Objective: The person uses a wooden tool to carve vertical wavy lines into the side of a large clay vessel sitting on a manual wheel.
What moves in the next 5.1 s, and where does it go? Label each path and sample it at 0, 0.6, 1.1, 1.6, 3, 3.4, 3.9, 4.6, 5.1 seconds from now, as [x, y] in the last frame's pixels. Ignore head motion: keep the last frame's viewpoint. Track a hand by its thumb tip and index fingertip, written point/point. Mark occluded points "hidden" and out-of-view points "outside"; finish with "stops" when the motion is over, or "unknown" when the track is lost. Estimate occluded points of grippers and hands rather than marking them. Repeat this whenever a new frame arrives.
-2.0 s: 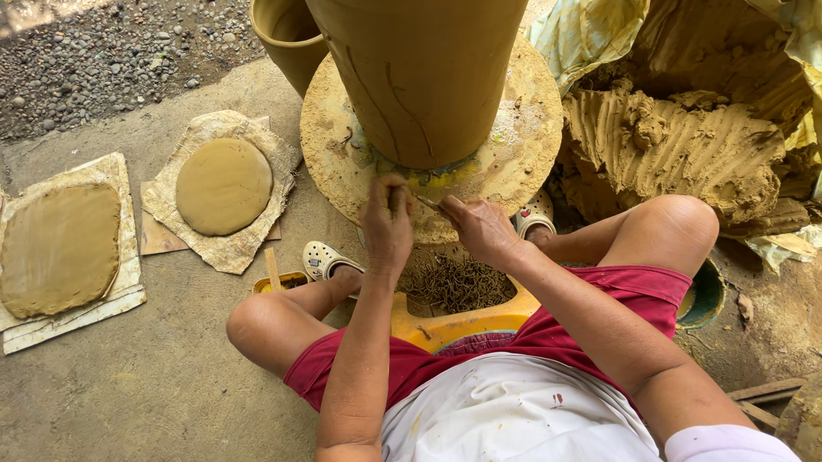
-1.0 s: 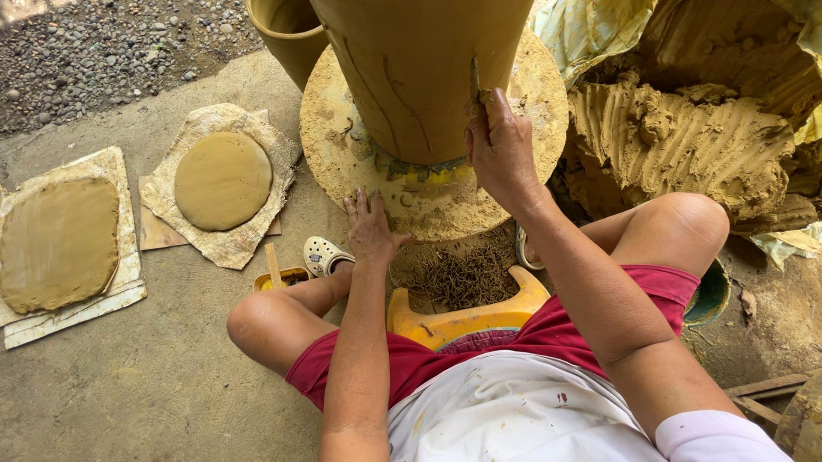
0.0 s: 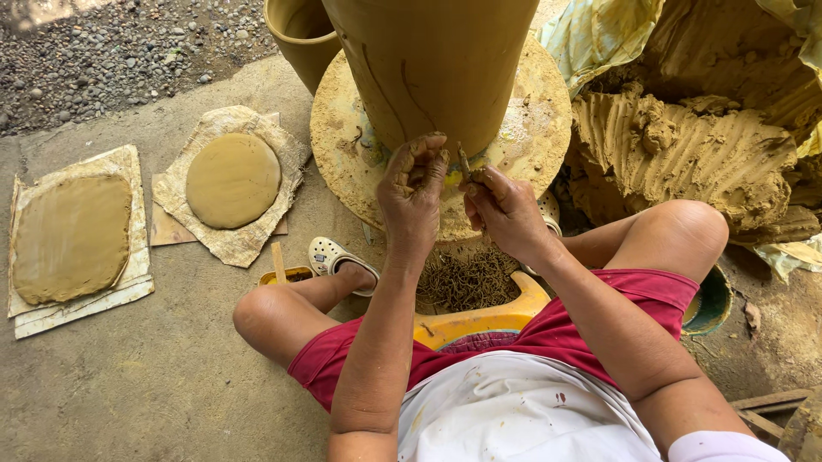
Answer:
thin wooden carving tool: [465, 169] [470, 182] [472, 177] [473, 179] [493, 67] [494, 55] [494, 53] [488, 76] [477, 104]
left hand: [445, 159]/[442, 141] [454, 163]/[458, 161] [453, 172]/[453, 157] [433, 168]/[441, 165] [420, 238]/[382, 195] unknown
right hand: [470, 186]/[465, 191] [478, 196]/[473, 197] [481, 193]/[482, 181] [484, 188]/[487, 190] [491, 77]/[483, 89] [495, 70]/[484, 80] [489, 67]/[484, 83] [485, 88]/[482, 103] [476, 113]/[474, 124]

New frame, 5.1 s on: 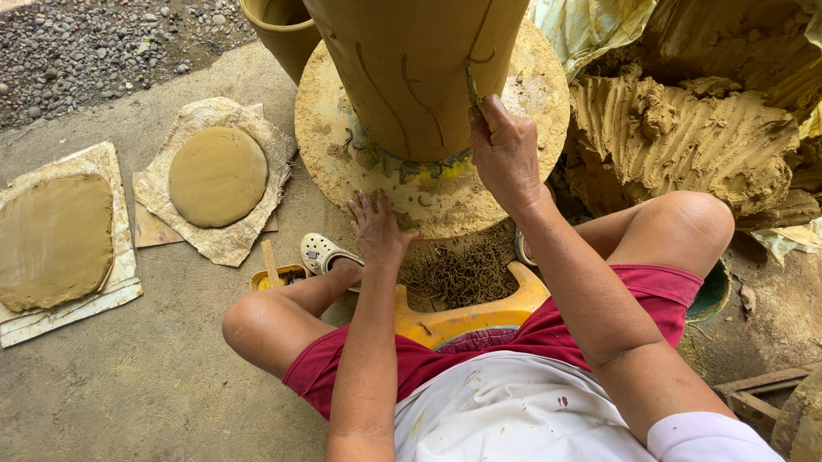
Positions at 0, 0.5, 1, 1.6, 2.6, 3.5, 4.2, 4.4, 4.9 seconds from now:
thin wooden carving tool: [475, 100] [477, 123] [479, 132] [473, 148] [470, 179] [515, 56] [508, 58] [505, 59] [498, 78]
right hand: [474, 110]/[472, 121] [477, 131]/[481, 136] [479, 143]/[479, 142] [472, 156]/[470, 165] [478, 185]/[476, 197] [506, 67]/[504, 88] [502, 74]/[495, 89] [499, 78]/[494, 95] [492, 94]/[486, 108]

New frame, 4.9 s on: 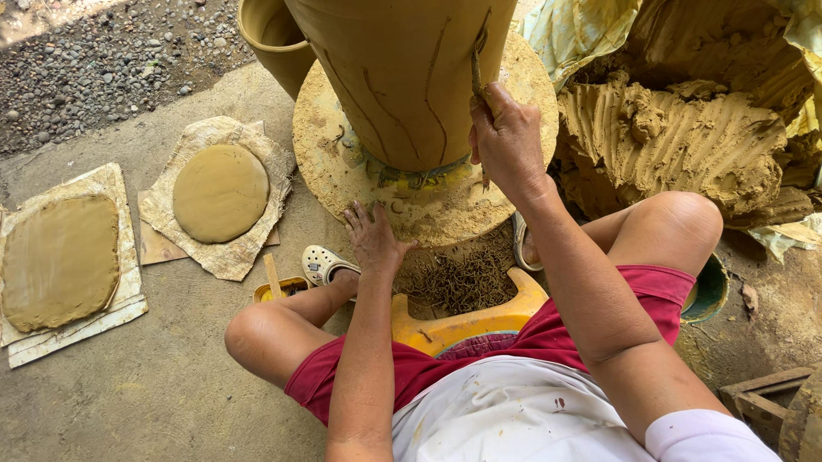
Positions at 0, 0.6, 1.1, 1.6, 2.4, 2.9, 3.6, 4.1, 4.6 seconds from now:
thin wooden carving tool: [478, 85] [470, 109] [470, 115] [476, 128] [476, 164] [482, 152] [473, 170] [443, 207] [432, 215]
large clay vessel with wavy lines: [406, 77] [406, 77] [406, 77] [406, 77] [406, 77] [406, 77] [406, 77] [406, 77] [410, 98]
left hand: [417, 244]/[375, 205] [417, 242]/[373, 201] [416, 243]/[372, 200] [414, 242]/[372, 199] [414, 242]/[371, 200] [409, 241]/[372, 199] [413, 242]/[371, 201] [424, 233]/[389, 189] [409, 220]/[397, 216]
right hand: [472, 100]/[468, 113] [467, 121]/[471, 134] [469, 127]/[477, 136] [478, 140]/[480, 139] [481, 173]/[478, 179] [482, 162]/[485, 171] [488, 183]/[477, 182] [456, 207]/[461, 216] [457, 217]/[457, 218]

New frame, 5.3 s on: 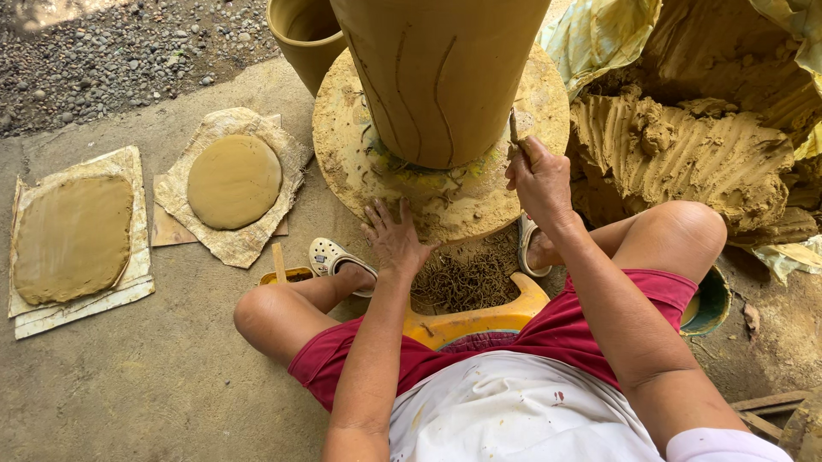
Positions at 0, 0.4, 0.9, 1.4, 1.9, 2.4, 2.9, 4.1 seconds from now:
thin wooden carving tool: [516, 139] [505, 113] [496, 93] [500, 93] [498, 89] [504, 89] stops
right hand: [515, 150]/[511, 158] [506, 128]/[500, 136] [496, 108]/[489, 112] [496, 108]/[494, 110] [498, 109]/[499, 112] [502, 108]/[496, 108] [498, 107]/[491, 109] [494, 101]/[489, 109]

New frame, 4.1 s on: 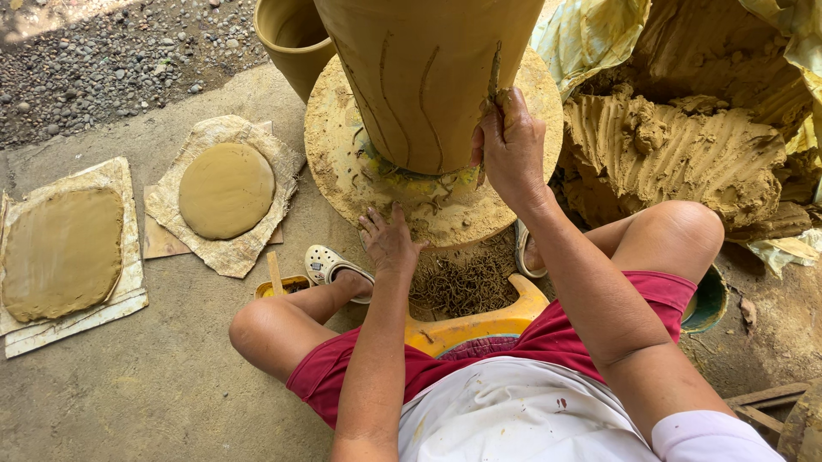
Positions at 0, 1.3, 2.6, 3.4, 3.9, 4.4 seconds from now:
thin wooden carving tool: [495, 87] [487, 101] [476, 136] [476, 151] [473, 173] [476, 189]
right hand: [486, 104]/[482, 113] [485, 117]/[483, 116] [477, 152]/[479, 138] [479, 168]/[482, 167] [479, 186]/[477, 191] [493, 197]/[485, 205]

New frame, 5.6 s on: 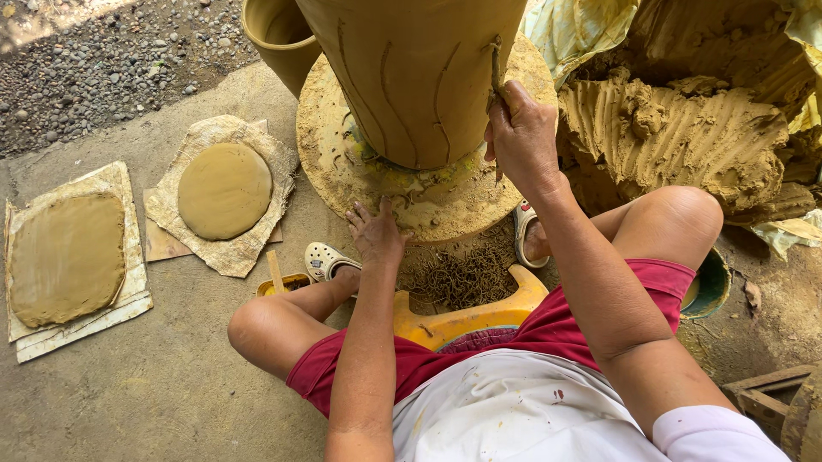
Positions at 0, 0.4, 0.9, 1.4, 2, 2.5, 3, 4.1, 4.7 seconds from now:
thin wooden carving tool: [496, 82] [490, 90] [481, 113] [479, 134] [481, 156] [481, 172] [443, 222] [443, 237] [464, 224]
left hand: [410, 236]/[382, 198] [412, 235]/[380, 196] [409, 237]/[380, 194] [413, 234]/[382, 196] [417, 232]/[384, 194] [428, 243]/[397, 208] [429, 235]/[425, 220] [431, 235]/[421, 237] [419, 244]/[385, 208]
right hand: [491, 100]/[489, 114] [487, 103]/[483, 110] [478, 130]/[479, 127] [480, 145]/[482, 137] [488, 165]/[485, 168] [494, 175]/[493, 193] [467, 220]/[465, 216] [466, 244]/[456, 235] [481, 231]/[483, 229]

